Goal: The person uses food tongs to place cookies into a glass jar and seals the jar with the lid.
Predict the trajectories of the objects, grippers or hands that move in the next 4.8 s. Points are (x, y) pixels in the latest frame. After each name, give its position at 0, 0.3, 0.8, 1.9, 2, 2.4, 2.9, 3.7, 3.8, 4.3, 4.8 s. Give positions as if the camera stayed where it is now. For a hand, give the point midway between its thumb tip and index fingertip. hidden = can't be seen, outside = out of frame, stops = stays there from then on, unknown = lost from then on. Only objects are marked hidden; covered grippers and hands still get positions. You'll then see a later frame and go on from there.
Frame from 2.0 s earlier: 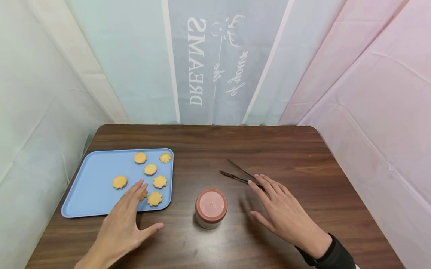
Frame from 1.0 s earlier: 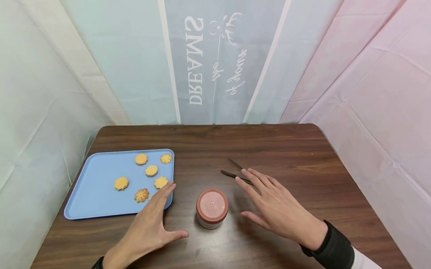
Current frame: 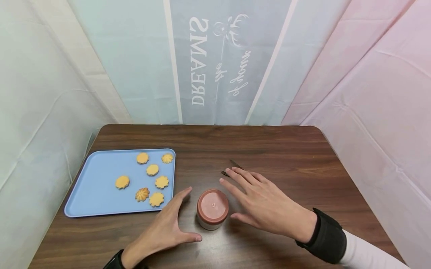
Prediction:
left hand: (199, 214) (201, 214) (207, 215) (217, 210) (218, 210) (219, 211) (220, 211) (220, 213) stops
right hand: (229, 201) (224, 206) (215, 213) (202, 220) (202, 220) (202, 219) (202, 218) (208, 224) (209, 224) (211, 225) (206, 225)

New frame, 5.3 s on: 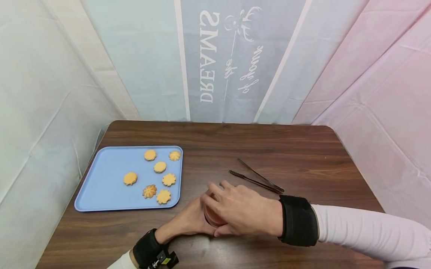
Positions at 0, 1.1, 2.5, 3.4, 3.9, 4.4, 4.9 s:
reddish-brown round jar lid: (218, 208) (218, 209) (218, 209) (219, 209) (219, 208) (224, 202) (238, 194)
right hand: (210, 218) (217, 223) (212, 213) (221, 220) (221, 220) (226, 209) (240, 203)

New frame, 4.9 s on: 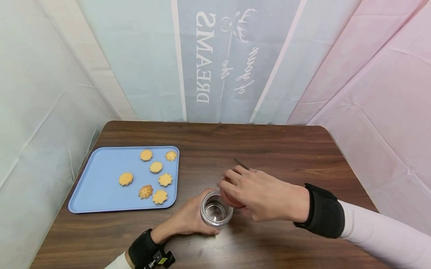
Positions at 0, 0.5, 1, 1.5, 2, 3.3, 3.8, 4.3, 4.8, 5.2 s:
reddish-brown round jar lid: (234, 194) (245, 192) (247, 196) (247, 203) (246, 208) stops
right hand: (237, 202) (245, 198) (251, 204) (249, 210) (246, 215) (244, 219) (244, 220) (238, 206) (245, 186) (249, 178)

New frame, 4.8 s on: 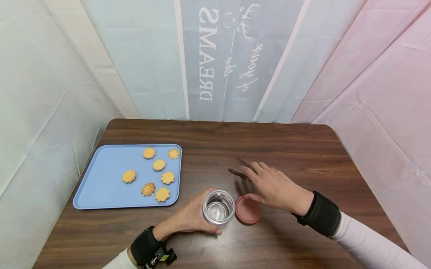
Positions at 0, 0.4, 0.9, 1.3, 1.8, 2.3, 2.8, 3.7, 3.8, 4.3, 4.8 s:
left hand: (226, 216) (226, 216) (226, 216) (226, 216) (226, 215) (226, 216) (226, 216) (225, 216) (225, 216) (220, 212) (217, 212)
right hand: (247, 185) (251, 177) (253, 173) (254, 174) (253, 176) (255, 177) (256, 178) stops

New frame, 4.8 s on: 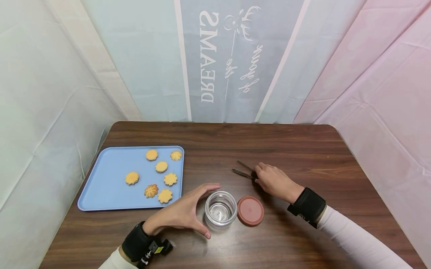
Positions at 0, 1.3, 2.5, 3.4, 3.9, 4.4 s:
dark metal food tongs: (260, 179) (259, 179) (258, 175) (246, 177) (240, 181) (235, 183)
left hand: (219, 212) (208, 192) (208, 173) (208, 174) (210, 177) (213, 180)
right hand: (261, 179) (262, 180) (259, 175) (251, 179) (249, 183) (246, 186)

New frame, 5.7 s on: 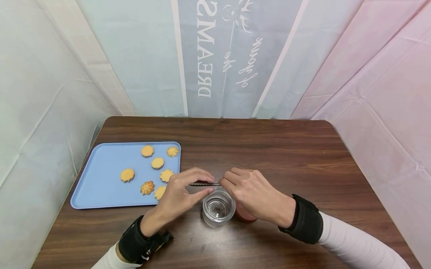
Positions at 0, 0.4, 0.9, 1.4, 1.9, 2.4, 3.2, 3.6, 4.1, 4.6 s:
right hand: (232, 187) (231, 187) (231, 187) (231, 188) (228, 188) (221, 188) (217, 187) (219, 186) (223, 185) (233, 191)

